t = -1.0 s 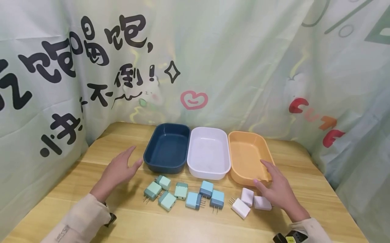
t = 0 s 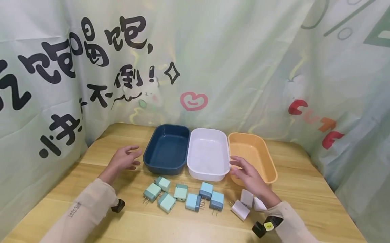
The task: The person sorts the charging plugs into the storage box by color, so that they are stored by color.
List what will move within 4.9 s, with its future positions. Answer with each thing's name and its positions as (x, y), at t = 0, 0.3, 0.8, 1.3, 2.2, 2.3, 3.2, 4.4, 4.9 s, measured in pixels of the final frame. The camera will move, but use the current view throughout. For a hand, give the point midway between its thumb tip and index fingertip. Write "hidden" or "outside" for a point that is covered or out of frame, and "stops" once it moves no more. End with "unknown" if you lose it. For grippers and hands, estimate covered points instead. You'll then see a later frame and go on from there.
green charging plug: (181, 192) (181, 192) (181, 192) (181, 192) (181, 192) (181, 192) (180, 192) (178, 192) (177, 185)
left hand: (143, 148) (145, 151) (148, 154) stops
right hand: (235, 163) (225, 164) (212, 166) (200, 169) (186, 179) (185, 181) (183, 194) (181, 193) (180, 186)

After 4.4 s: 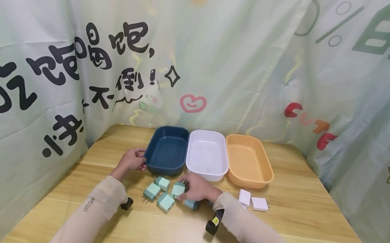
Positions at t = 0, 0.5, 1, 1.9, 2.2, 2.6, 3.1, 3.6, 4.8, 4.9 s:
green charging plug: (178, 191) (176, 184) (174, 177) (171, 164) (171, 161) (171, 156) (168, 153) (167, 150) (162, 160) (162, 160)
right hand: (180, 192) (180, 185) (178, 176) (175, 163) (175, 160) (175, 155) (171, 153) (170, 151) stops

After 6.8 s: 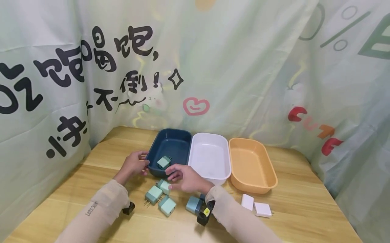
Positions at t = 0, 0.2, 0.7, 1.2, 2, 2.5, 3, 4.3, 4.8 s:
green charging plug: (164, 186) (164, 186) (164, 188) (164, 188) (165, 189) (165, 189) (164, 185) (165, 170) (167, 162)
right hand: (169, 181) (169, 186) (168, 190) (165, 189) (167, 190) (167, 189) (166, 187) (167, 169) (170, 162)

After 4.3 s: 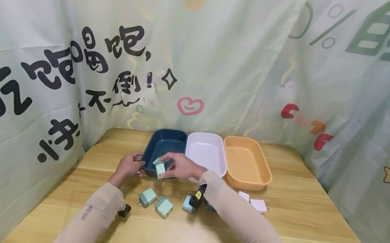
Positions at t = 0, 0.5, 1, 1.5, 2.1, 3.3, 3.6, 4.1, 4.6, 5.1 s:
green charging plug: (160, 170) (163, 162) (165, 156) (168, 154) (169, 152) (172, 157) (175, 161) stops
right hand: (163, 170) (165, 162) (168, 155) (170, 153) (172, 152) (177, 148) (178, 148) (180, 150) (178, 159) (173, 175)

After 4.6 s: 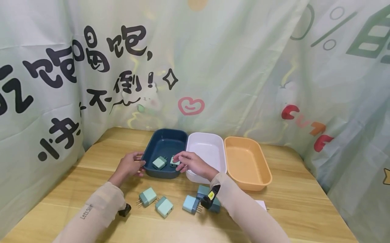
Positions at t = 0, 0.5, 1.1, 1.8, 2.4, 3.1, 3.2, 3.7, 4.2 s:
green charging plug: (164, 207) (164, 207) (164, 207) (164, 207) (165, 206) (165, 204) (165, 203) (166, 197) (168, 190)
right hand: (179, 159) (174, 175) (168, 195) (168, 206) (168, 208) (168, 205) (168, 205) (169, 199) (170, 191)

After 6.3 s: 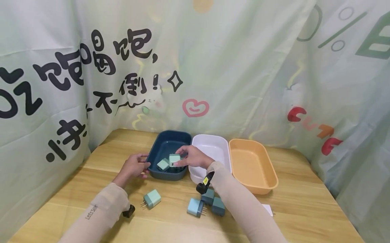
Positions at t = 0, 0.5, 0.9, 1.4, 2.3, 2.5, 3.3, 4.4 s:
green charging plug: (175, 160) (175, 155) (176, 152) (177, 150) (170, 153) stops
right hand: (178, 160) (178, 155) (179, 152) (180, 149) (180, 148) (179, 151) (164, 180) (157, 203)

